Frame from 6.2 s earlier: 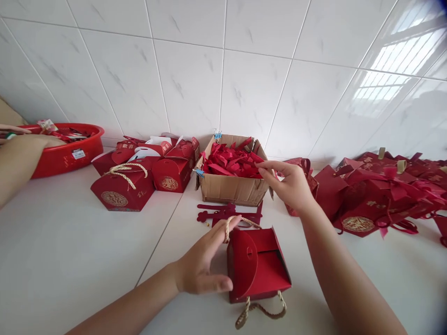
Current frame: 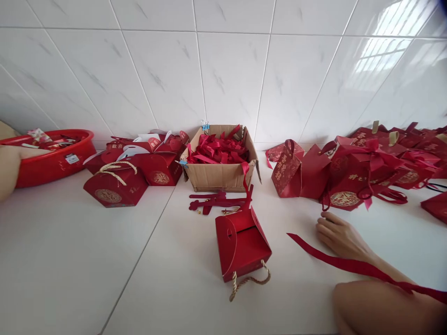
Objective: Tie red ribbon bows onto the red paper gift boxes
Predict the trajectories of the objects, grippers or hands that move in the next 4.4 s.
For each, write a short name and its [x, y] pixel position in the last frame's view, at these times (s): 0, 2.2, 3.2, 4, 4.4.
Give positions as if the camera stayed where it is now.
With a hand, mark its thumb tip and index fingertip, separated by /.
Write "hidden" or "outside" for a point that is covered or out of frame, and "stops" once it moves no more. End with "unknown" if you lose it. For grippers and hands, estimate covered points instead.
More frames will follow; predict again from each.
red satin ribbon: [363, 268] [321, 223] [286, 236] [283, 234] [280, 237]
right hand: [323, 222]/[328, 230] [307, 153]/[296, 152] [267, 204]/[278, 207] [268, 206]/[277, 209] [260, 209]/[269, 218]

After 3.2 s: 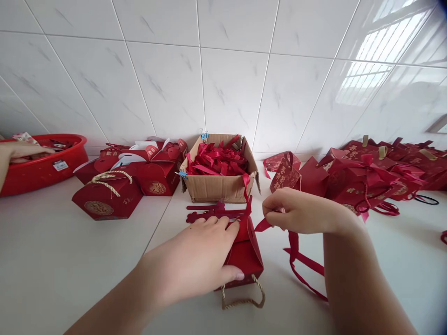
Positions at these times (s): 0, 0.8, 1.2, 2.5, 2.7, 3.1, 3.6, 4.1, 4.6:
red paper gift box with gold rope handles: [242, 253] [242, 252] [242, 255] [238, 254] [248, 248] [247, 247] [245, 252] [244, 253] [239, 244]
red satin ribbon: [294, 256] [291, 255] [287, 258] [262, 231] [286, 224] [288, 258] [276, 259] [275, 257] [250, 228]
left hand: [240, 267]/[240, 240] [239, 268]/[240, 239] [245, 249]/[243, 240] [236, 255]/[202, 261] [238, 248]/[211, 254] [224, 231]/[211, 240] [223, 235]/[209, 237] [232, 218]/[223, 228] [206, 161]/[214, 170]
right hand: [273, 220]/[284, 224] [273, 223]/[284, 226] [266, 226]/[274, 236] [271, 191]/[274, 197] [384, 150]/[379, 159] [280, 189]/[289, 202] [242, 218]/[257, 225] [241, 217]/[258, 223] [290, 227]/[284, 226]

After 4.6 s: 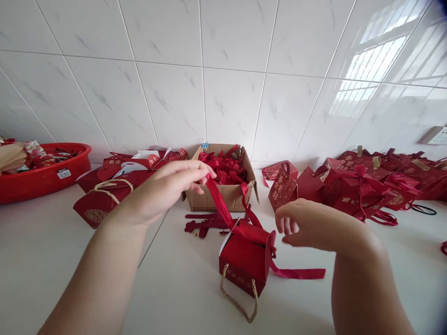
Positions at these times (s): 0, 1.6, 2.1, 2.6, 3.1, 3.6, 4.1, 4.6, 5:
red satin ribbon: [248, 236] [228, 230] [223, 226] [225, 228] [225, 229] [228, 232] [224, 235] [222, 237] [229, 237]
right hand: [288, 236]/[282, 235] [267, 206]/[260, 197] [280, 179]/[277, 181] [286, 168]/[284, 164] [283, 168]/[287, 160] [289, 163]/[288, 168] [286, 156]/[289, 161] stops

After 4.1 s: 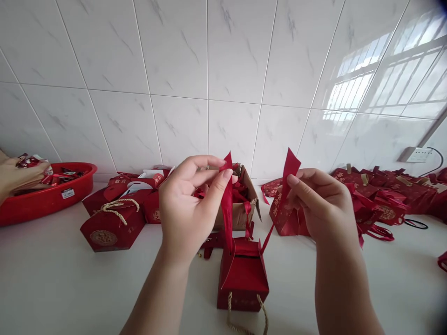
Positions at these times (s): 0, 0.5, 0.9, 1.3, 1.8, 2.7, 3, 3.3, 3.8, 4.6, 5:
red satin ribbon: [244, 248] [243, 250] [249, 250] [253, 252] [256, 255] [260, 253] stops
left hand: [231, 172]/[225, 172] [239, 177]/[239, 172] [244, 186]/[246, 175] [244, 186]/[246, 174] [248, 186]/[240, 167] [266, 192]/[262, 190] [269, 192]/[250, 181] [269, 200]/[256, 204] [268, 201]/[263, 194] [255, 201]/[247, 179] [258, 198]/[248, 175]
right hand: [289, 180]/[291, 184] [286, 182]/[289, 184] [288, 181]/[292, 184] [290, 181]/[294, 185] [292, 181]/[294, 184] [275, 192]/[272, 188] [273, 196]/[267, 195] [272, 198]/[266, 197] [277, 194]/[274, 205] [271, 207]/[260, 202] [271, 202]/[263, 199]

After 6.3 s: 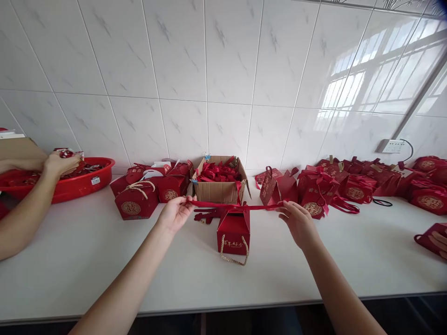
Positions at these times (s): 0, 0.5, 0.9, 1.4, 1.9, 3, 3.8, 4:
red satin ribbon: [235, 207] [236, 211] [238, 219] [238, 217] [236, 216] [239, 219] stops
right hand: [284, 202]/[283, 207] [285, 222]/[286, 228] [293, 230]/[295, 236] [257, 217]/[256, 205] [238, 230]/[235, 208] [246, 221]/[257, 224] [252, 221]/[259, 222] [281, 214]/[285, 213]

